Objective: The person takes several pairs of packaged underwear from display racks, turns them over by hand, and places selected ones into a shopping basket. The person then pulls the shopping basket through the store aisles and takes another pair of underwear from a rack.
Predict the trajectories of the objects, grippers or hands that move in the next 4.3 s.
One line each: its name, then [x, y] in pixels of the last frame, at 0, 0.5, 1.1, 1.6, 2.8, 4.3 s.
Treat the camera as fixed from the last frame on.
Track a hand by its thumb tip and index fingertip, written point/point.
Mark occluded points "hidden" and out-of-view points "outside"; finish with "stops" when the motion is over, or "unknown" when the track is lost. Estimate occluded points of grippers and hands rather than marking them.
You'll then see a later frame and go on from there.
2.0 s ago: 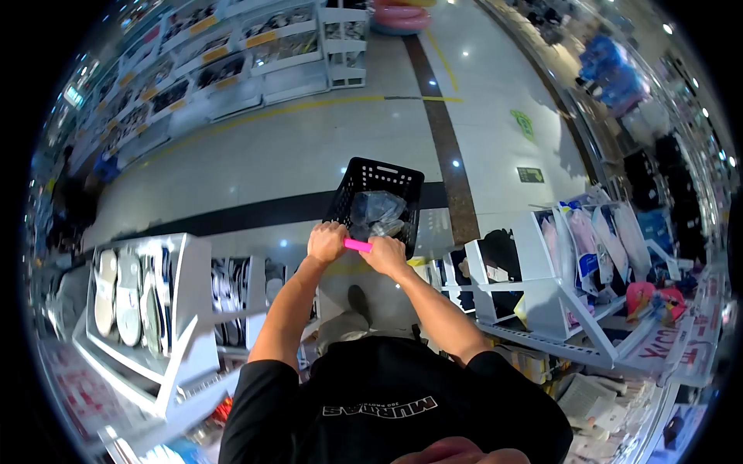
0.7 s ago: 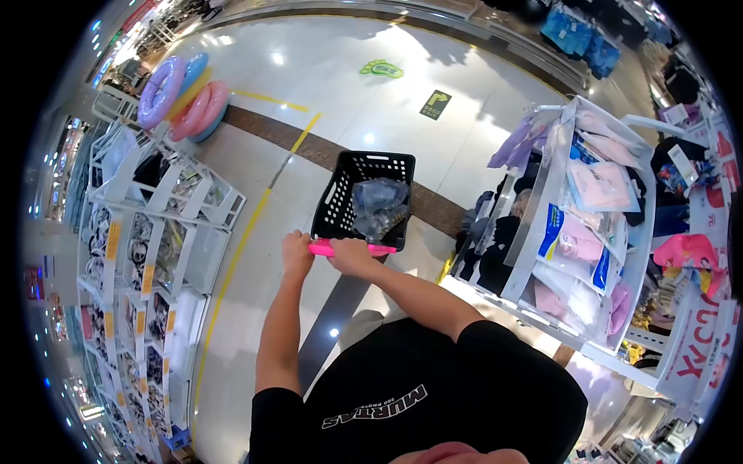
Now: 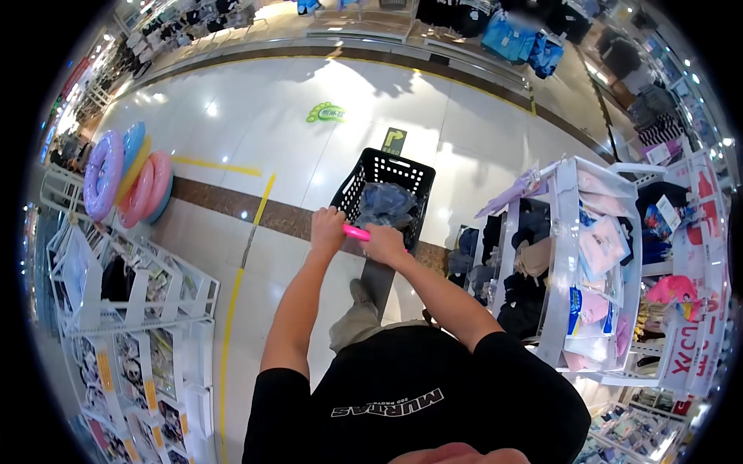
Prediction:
black shopping basket with pink handle: [384, 200] [396, 144] [449, 105] [487, 90] [566, 98] [635, 151]
left hand: [347, 224]/[341, 222] [367, 158]/[365, 156] [411, 110]/[409, 108] [458, 90]/[458, 89] [550, 93]/[551, 93] [626, 146]/[626, 145]
right hand: [361, 241]/[369, 235] [376, 174]/[387, 174] [418, 119]/[426, 123] [465, 97]/[470, 102] [554, 96]/[558, 103] [629, 150]/[631, 154]

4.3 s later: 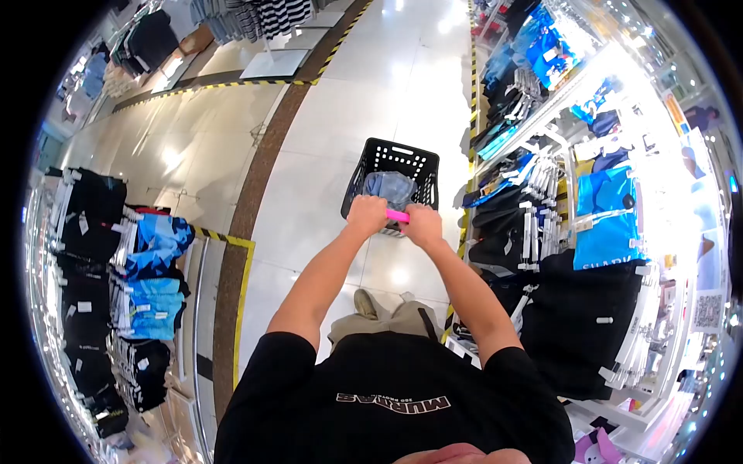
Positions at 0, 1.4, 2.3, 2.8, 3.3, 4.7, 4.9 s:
black shopping basket with pink handle: [392, 183] [435, 50] [432, 11] outside outside outside outside
left hand: [381, 214]/[378, 211] [426, 64]/[423, 62] [432, 21]/[429, 21] [433, 5]/[430, 5] outside outside outside
right hand: [400, 220]/[409, 217] [436, 66]/[441, 68] [441, 22]/[443, 23] [441, 5]/[443, 7] outside outside outside

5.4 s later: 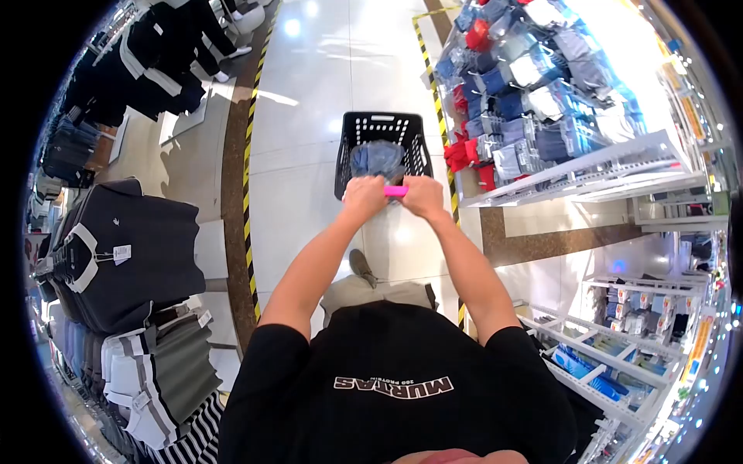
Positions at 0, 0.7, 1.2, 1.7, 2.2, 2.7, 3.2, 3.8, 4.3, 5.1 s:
black shopping basket with pink handle: [382, 154] [400, 55] [408, 20] outside outside outside outside outside outside [534, 3]
left hand: [384, 193]/[377, 190] [384, 82]/[379, 81] [389, 37]/[383, 39] [390, 10]/[385, 9] outside outside outside outside outside outside
right hand: [397, 192]/[408, 192] [399, 81]/[405, 81] [400, 37]/[408, 37] [401, 10]/[406, 11] outside outside outside outside outside outside

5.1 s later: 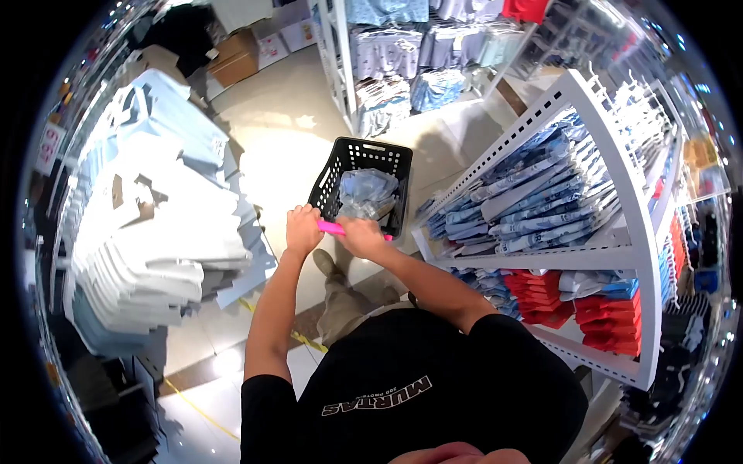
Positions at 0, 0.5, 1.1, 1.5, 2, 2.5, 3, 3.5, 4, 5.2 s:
black shopping basket with pink handle: [362, 187] [372, 138] [404, 110] [425, 95] [454, 81] [484, 74] [514, 75] [543, 86] [554, 87] [545, 87]
left hand: [321, 221]/[316, 221] [335, 158]/[336, 153] [365, 111]/[364, 108] [394, 88]/[392, 85] [430, 72]/[430, 71] [463, 65]/[465, 63] [499, 62]/[498, 61] [523, 66]/[524, 64] [547, 76]/[548, 74] [548, 84]/[552, 94]
right hand: [339, 234]/[344, 228] [351, 168]/[360, 166] [376, 122]/[382, 123] [402, 97]/[408, 101] [436, 81]/[442, 84] [471, 72]/[477, 76] [504, 69]/[509, 73] [530, 71]/[536, 74] [518, 117]/[526, 120] [553, 109]/[552, 107]

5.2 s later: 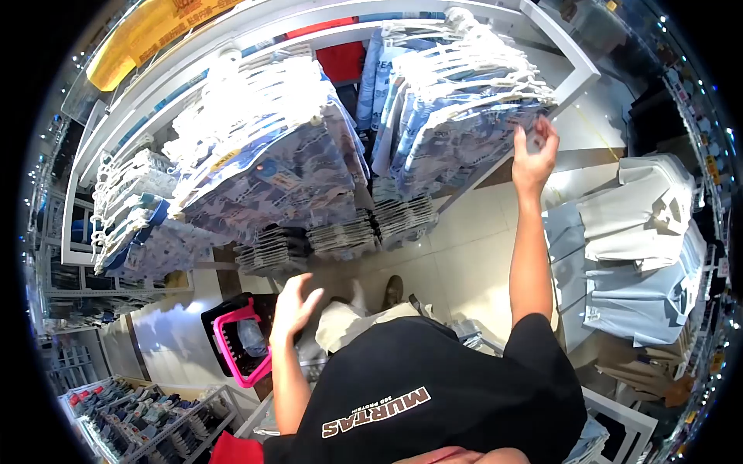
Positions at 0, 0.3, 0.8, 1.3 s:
light blue printed underwear on white hanger: [470, 148] [465, 142] [505, 247] [483, 270]
left hand: [319, 292]/[309, 278] [374, 307]/[365, 291] [397, 259]/[397, 248] [441, 278]/[445, 271]
right hand: [517, 129]/[540, 120] [511, 96]/[522, 90] [537, 164]/[515, 157] [494, 186]/[476, 196]

